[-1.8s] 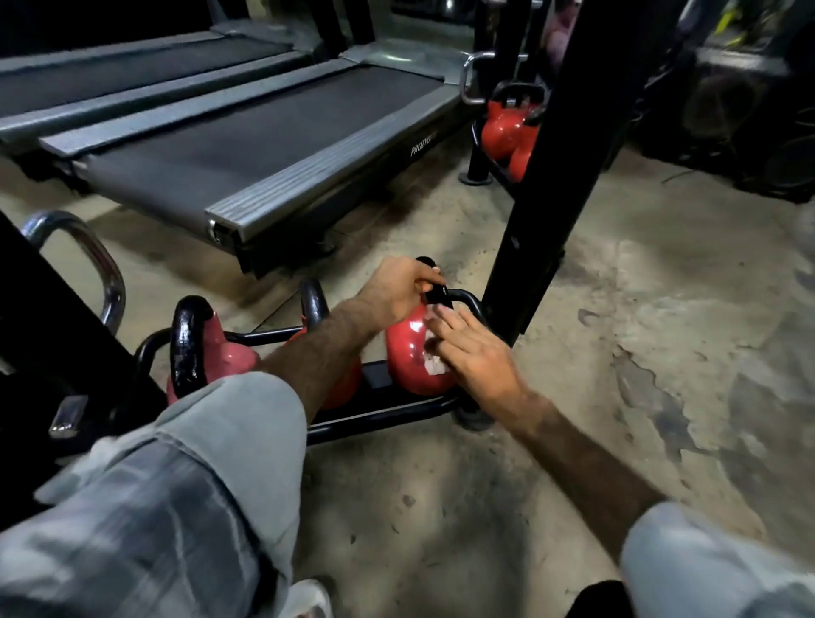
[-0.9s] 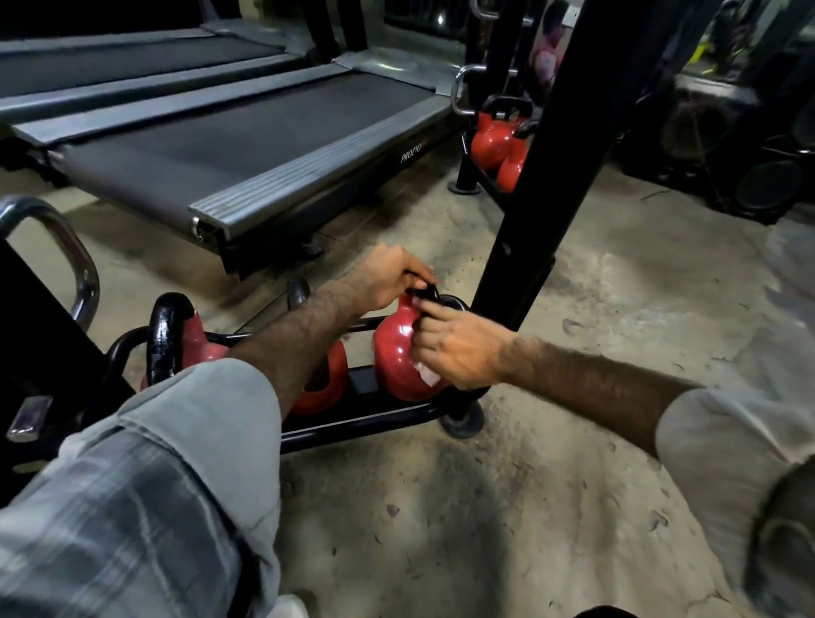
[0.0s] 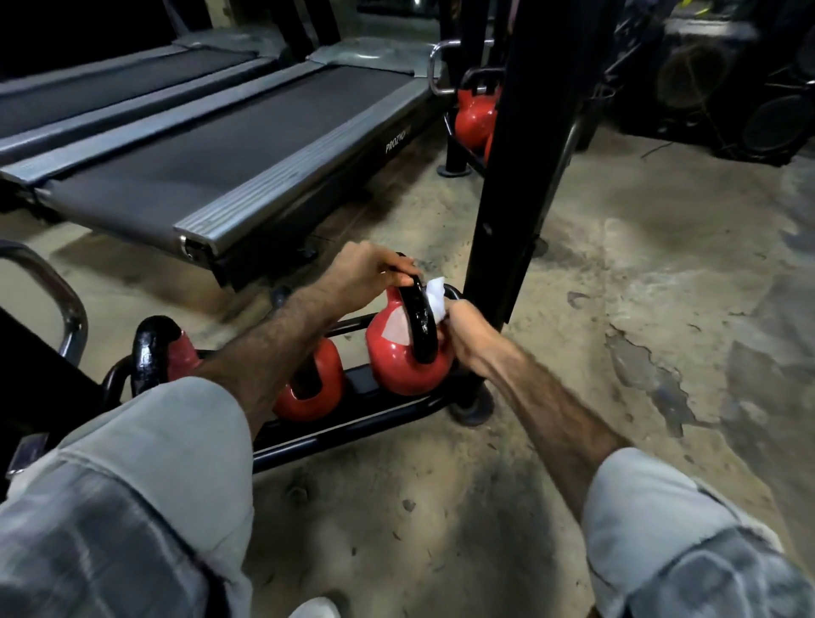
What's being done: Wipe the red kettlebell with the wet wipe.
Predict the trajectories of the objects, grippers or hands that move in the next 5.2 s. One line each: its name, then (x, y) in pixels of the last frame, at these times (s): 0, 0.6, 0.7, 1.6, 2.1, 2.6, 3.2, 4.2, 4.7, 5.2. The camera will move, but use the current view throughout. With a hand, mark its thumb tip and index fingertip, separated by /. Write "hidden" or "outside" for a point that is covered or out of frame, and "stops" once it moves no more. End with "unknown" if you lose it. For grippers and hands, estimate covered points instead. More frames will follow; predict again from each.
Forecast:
white wet wipe: (433, 301) (431, 292) (425, 313) (397, 275) (404, 277) (415, 258) (399, 281) (390, 283) (382, 265) (396, 250)
left hand: (406, 282)/(414, 270) (407, 282)/(413, 272) (408, 282)/(413, 272) (377, 250)/(395, 245) (367, 266)/(398, 251) (367, 268)/(397, 252) (371, 269)/(392, 250) (392, 287)/(394, 281) (390, 279)/(385, 269) (392, 243)/(391, 247)
right hand: (425, 307)/(417, 321) (425, 282)/(406, 303) (433, 304)/(426, 319) (398, 257)/(395, 260) (404, 258)/(400, 259) (410, 267)/(400, 272) (395, 272)/(397, 267) (402, 281)/(411, 259) stops

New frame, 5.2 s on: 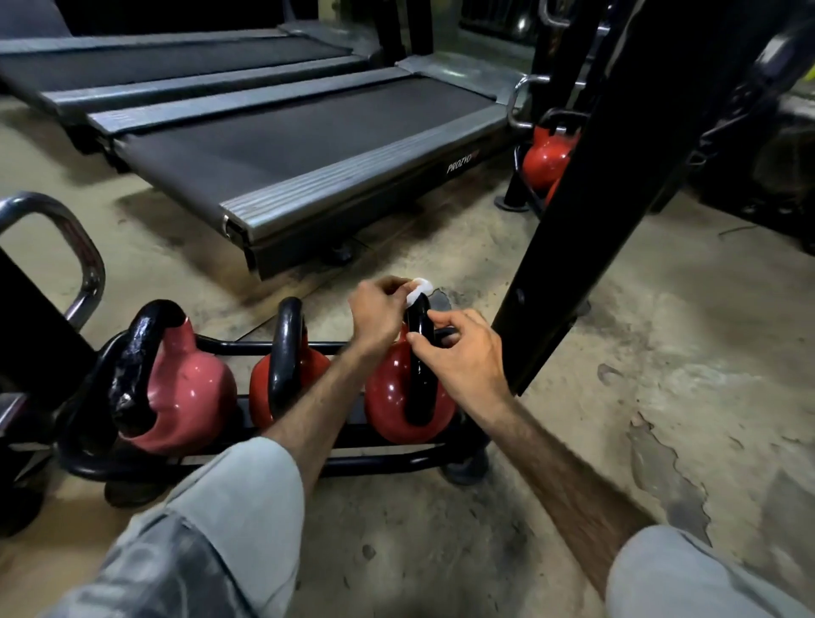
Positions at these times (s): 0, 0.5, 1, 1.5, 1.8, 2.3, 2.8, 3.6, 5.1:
white wet wipe: (419, 289) (420, 292) (409, 294) (409, 293) (437, 271) (415, 287) (429, 310) (431, 304) (440, 407)
left hand: (417, 282)/(415, 285) (405, 301)/(411, 289) (414, 311)/(413, 294) (404, 294)/(407, 289) (422, 291)/(421, 274) (434, 341)/(430, 309) (431, 343)/(428, 319) (432, 338)/(433, 305) (391, 373)/(420, 348)
right hand: (410, 331)/(429, 312) (412, 330)/(426, 312) (413, 333)/(427, 315) (430, 295)/(433, 276) (443, 269)/(454, 258) (425, 287)/(414, 280) (411, 320)/(410, 324) (424, 319)/(431, 313) (470, 410)/(445, 401)

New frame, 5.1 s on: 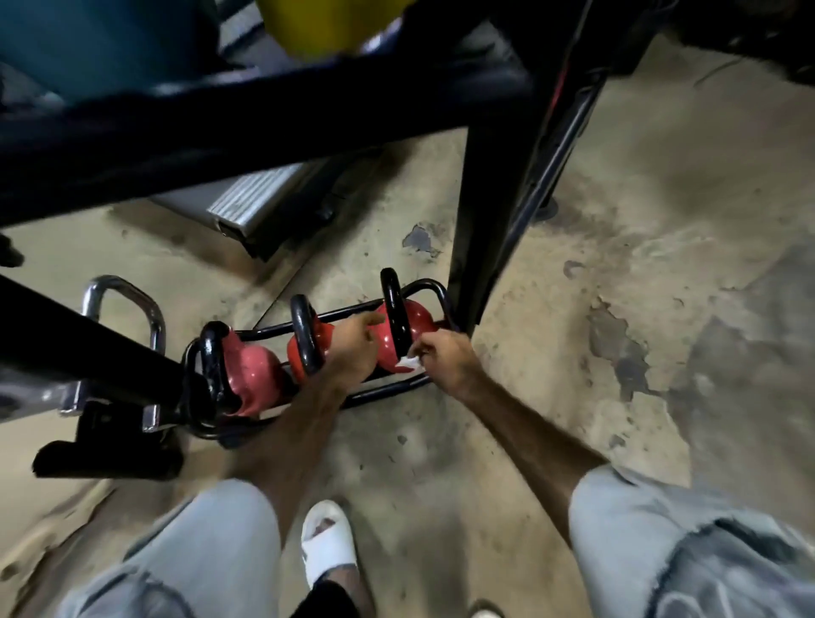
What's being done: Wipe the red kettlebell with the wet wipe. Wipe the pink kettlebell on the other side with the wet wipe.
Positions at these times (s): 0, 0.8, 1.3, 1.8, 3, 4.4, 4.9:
white wet wipe: (410, 362) hidden hidden hidden outside outside outside

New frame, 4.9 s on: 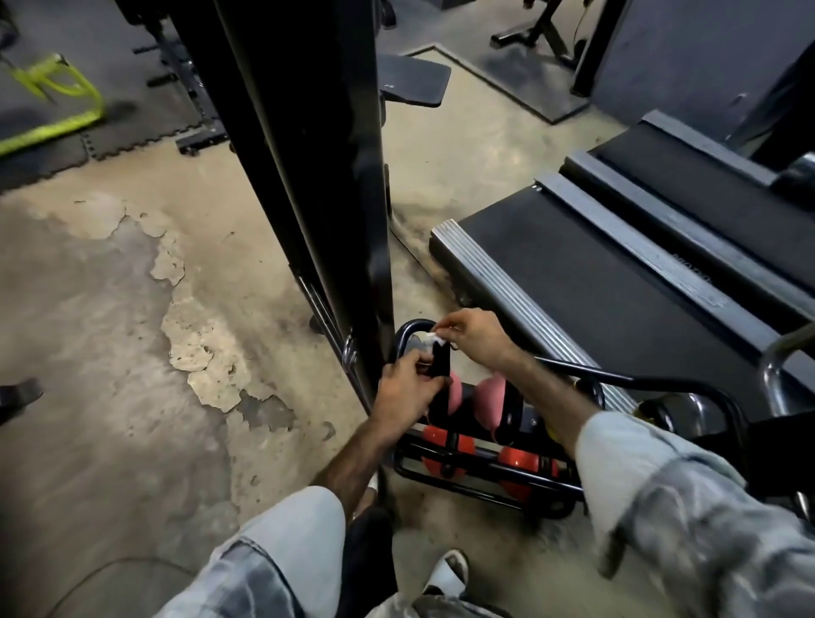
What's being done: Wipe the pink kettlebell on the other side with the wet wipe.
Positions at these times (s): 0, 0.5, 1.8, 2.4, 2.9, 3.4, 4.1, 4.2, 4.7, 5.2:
white wet wipe: (433, 338) (436, 336) (441, 407) (432, 404) (433, 414) (433, 409) (427, 395) (428, 410) (430, 396) (427, 408)
left hand: (449, 379)/(436, 360) (448, 378)/(432, 359) (436, 369)/(445, 355) (436, 369)/(444, 348) unknown
right hand: (440, 332)/(436, 332) (444, 334)/(440, 331) (449, 416)/(449, 406) (441, 415)/(440, 405) (440, 419)/(439, 412) (441, 410)/(439, 403) (430, 382)/(423, 381) (425, 402)/(421, 403) (424, 386)/(426, 380) (422, 400)/(426, 399)

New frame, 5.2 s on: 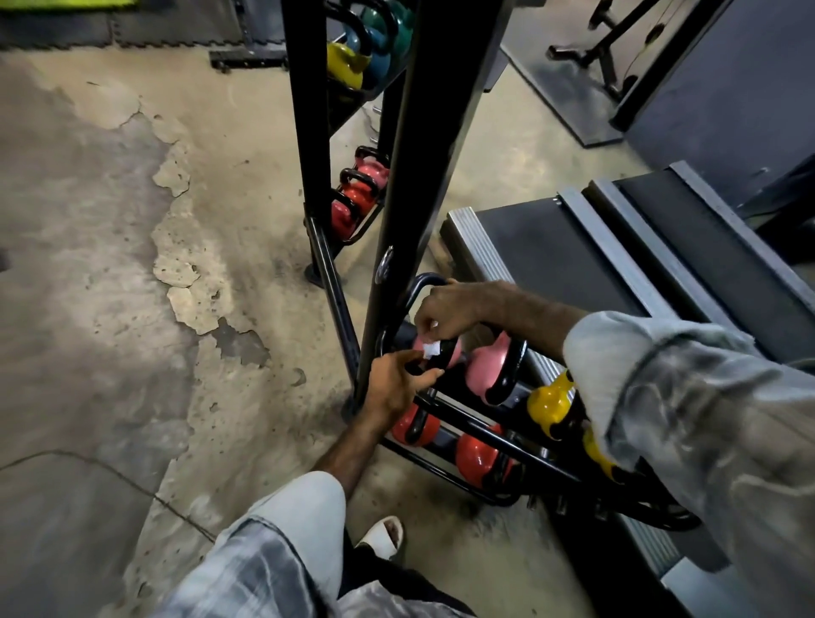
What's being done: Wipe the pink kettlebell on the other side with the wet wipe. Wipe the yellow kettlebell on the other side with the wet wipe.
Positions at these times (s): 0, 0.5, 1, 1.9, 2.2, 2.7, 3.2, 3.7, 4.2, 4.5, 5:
white wet wipe: (432, 349) (454, 329) (470, 308) (472, 298) (470, 299) (453, 312) (520, 345) (504, 380) (519, 380) (516, 398) (519, 382)
left hand: (445, 370)/(427, 360) (446, 374)/(439, 360) (453, 356)/(442, 345) (462, 354)/(458, 326) (470, 354)/(457, 329) (458, 353)/(451, 329) (450, 353)/(445, 325) (522, 341)/(536, 336) (521, 354)/(533, 339) (521, 343)/(534, 339) (516, 341)/(533, 339)
right hand: (430, 340)/(433, 341) (463, 338)/(461, 332) (462, 326)/(455, 321) (469, 308)/(454, 307) (464, 314)/(465, 310) (462, 318)/(462, 314) (530, 355)/(530, 341) (516, 393)/(518, 384) (524, 389)/(524, 384) (516, 407)/(516, 401) (520, 394)/(524, 390)

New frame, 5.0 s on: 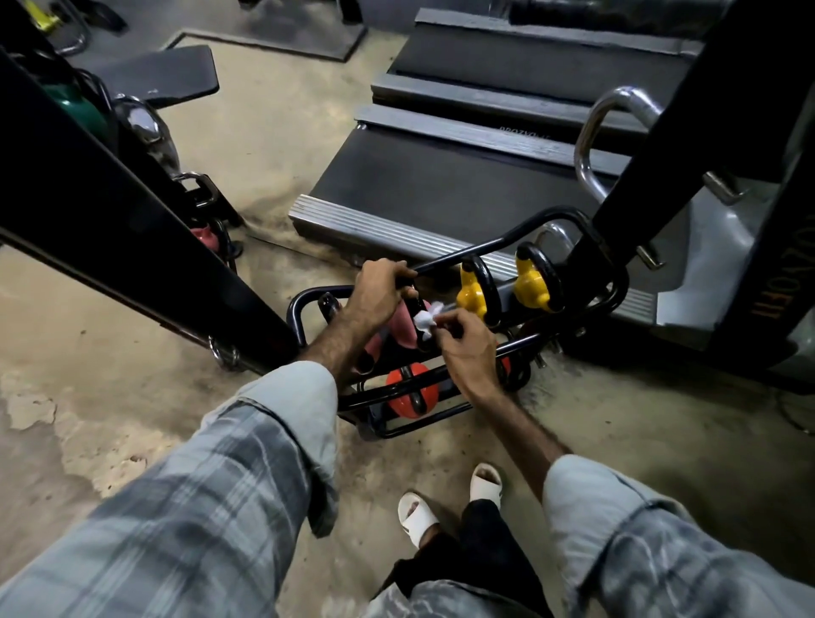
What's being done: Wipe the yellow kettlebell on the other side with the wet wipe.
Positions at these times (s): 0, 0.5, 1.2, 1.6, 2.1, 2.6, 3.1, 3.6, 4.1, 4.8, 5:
white wet wipe: (428, 319) (413, 330) (419, 341) (409, 306) (403, 294) (392, 280) (387, 282) (394, 265) (407, 267) (418, 273) (421, 275)
left hand: (399, 291)/(410, 276) (412, 294)/(412, 272) (415, 291)/(414, 268) (418, 314)/(420, 295) (399, 301)/(401, 287) (394, 284)/(396, 273) (392, 285)/(394, 279) (393, 264)/(394, 260) (405, 267)/(412, 266) (407, 278)/(418, 275) (420, 273)/(422, 260)
right hand: (436, 326)/(437, 321) (418, 343)/(411, 327) (421, 346)/(426, 342) (435, 318)/(428, 296) (419, 333)/(428, 305) (412, 337)/(422, 300) (410, 337)/(421, 305) (411, 321)/(425, 300) (404, 322)/(420, 304) (408, 325)/(424, 318) (409, 321)/(431, 308)

